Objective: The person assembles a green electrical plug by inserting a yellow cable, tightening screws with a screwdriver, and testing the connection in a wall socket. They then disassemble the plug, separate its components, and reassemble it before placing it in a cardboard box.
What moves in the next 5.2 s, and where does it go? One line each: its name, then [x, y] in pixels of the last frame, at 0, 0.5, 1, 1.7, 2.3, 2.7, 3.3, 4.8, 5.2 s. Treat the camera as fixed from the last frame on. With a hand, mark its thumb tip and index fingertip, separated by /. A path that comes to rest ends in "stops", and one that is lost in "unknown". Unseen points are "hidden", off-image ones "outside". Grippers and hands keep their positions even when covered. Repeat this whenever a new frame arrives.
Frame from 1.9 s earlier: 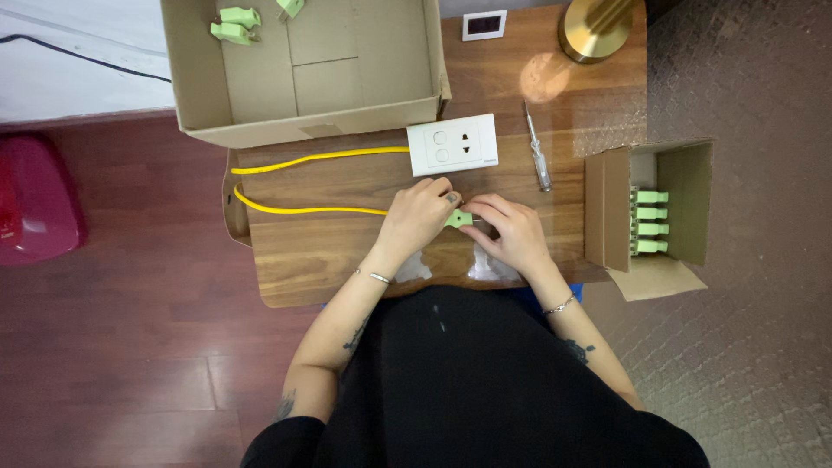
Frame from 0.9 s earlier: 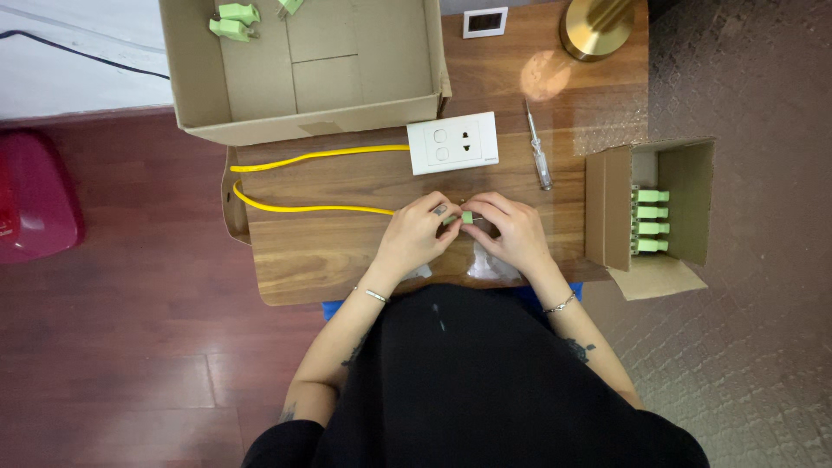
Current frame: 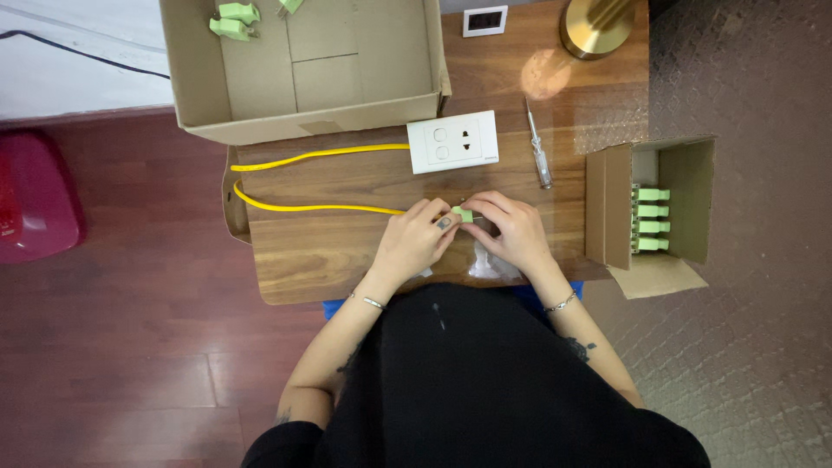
green electrical plug: [463, 214] [463, 216] [459, 216] [450, 194] [449, 187] [455, 190] stops
clear-handled screwdriver: [537, 147] [537, 147] [537, 147] [537, 147] [537, 147] [537, 147] [537, 147] [542, 188] [497, 213]
left hand: [454, 229]/[450, 226] [451, 226]/[453, 219] [448, 223]/[454, 220] [449, 208]/[447, 192] [446, 200]/[445, 186] [454, 201]/[451, 190] stops
right hand: [464, 223]/[464, 209] [463, 224]/[463, 208] [465, 226]/[463, 208] [473, 200]/[469, 193] [479, 199]/[477, 193] [473, 195]/[472, 193] [457, 194]/[464, 193] [547, 199]/[553, 191] [507, 227]/[505, 221]

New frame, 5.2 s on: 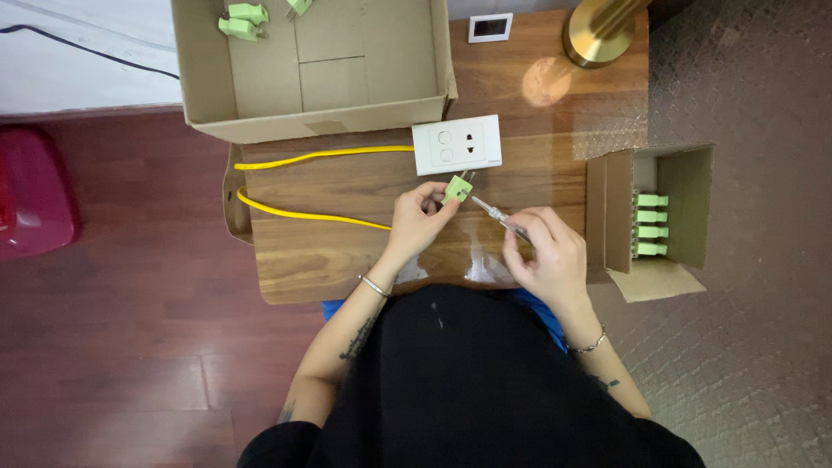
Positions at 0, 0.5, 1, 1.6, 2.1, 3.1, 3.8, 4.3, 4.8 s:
right hand: [509, 230]/[508, 224] [507, 233]/[501, 228] [499, 232]/[499, 221] [498, 227]/[504, 218] [493, 229]/[499, 214] [499, 224]/[512, 215] [499, 225]/[503, 205] [497, 226]/[504, 215] [495, 220]/[500, 222]

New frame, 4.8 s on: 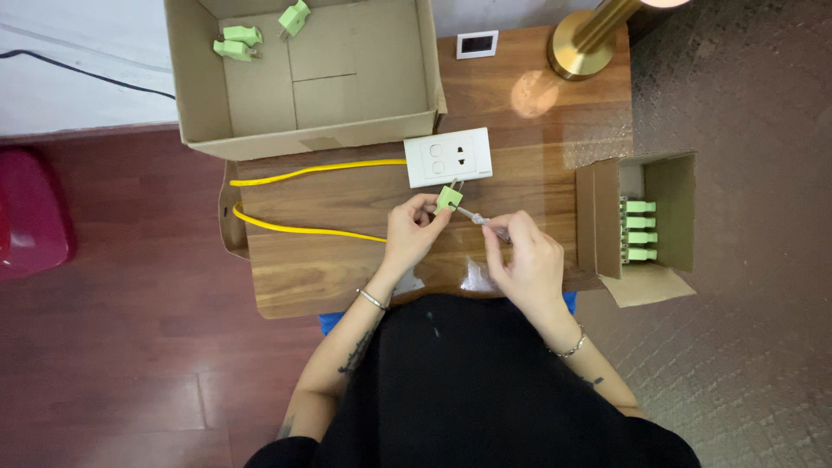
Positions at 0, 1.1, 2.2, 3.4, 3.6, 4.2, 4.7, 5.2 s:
green electrical plug: [449, 199] [450, 200] [450, 201] [459, 204] [462, 204] [475, 172] [471, 151] [466, 153]
yellow cable: [311, 231] [310, 231] [312, 232] [314, 224] [315, 225] [350, 202] [351, 184] [350, 183]
clear-handled screwdriver: [482, 221] [482, 224] [519, 204] [529, 171] stops
left hand: [446, 213]/[443, 202] [445, 214]/[444, 202] [447, 214]/[445, 200] [457, 219]/[455, 207] [455, 224]/[454, 216] [460, 225]/[461, 220] [443, 177]/[419, 155] [446, 178]/[425, 150]
right hand: [487, 230]/[492, 231] [483, 233]/[492, 230] [523, 212]/[535, 215] [472, 216]/[465, 209] [462, 215]/[455, 214] [472, 174]/[469, 163] [467, 158]/[469, 143] [454, 162]/[464, 143]

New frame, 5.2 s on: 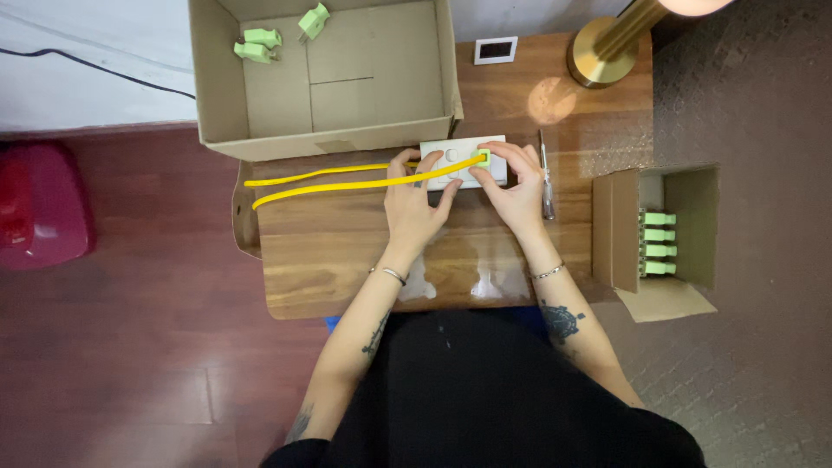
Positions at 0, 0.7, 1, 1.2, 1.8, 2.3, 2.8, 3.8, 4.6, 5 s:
left hand: [461, 182]/[440, 153] [458, 182]/[452, 154] [458, 183]/[451, 154] [458, 184]/[448, 155] [451, 175]/[435, 154] [452, 173]/[429, 162] [447, 174]/[427, 164] [467, 192]/[452, 156] stops

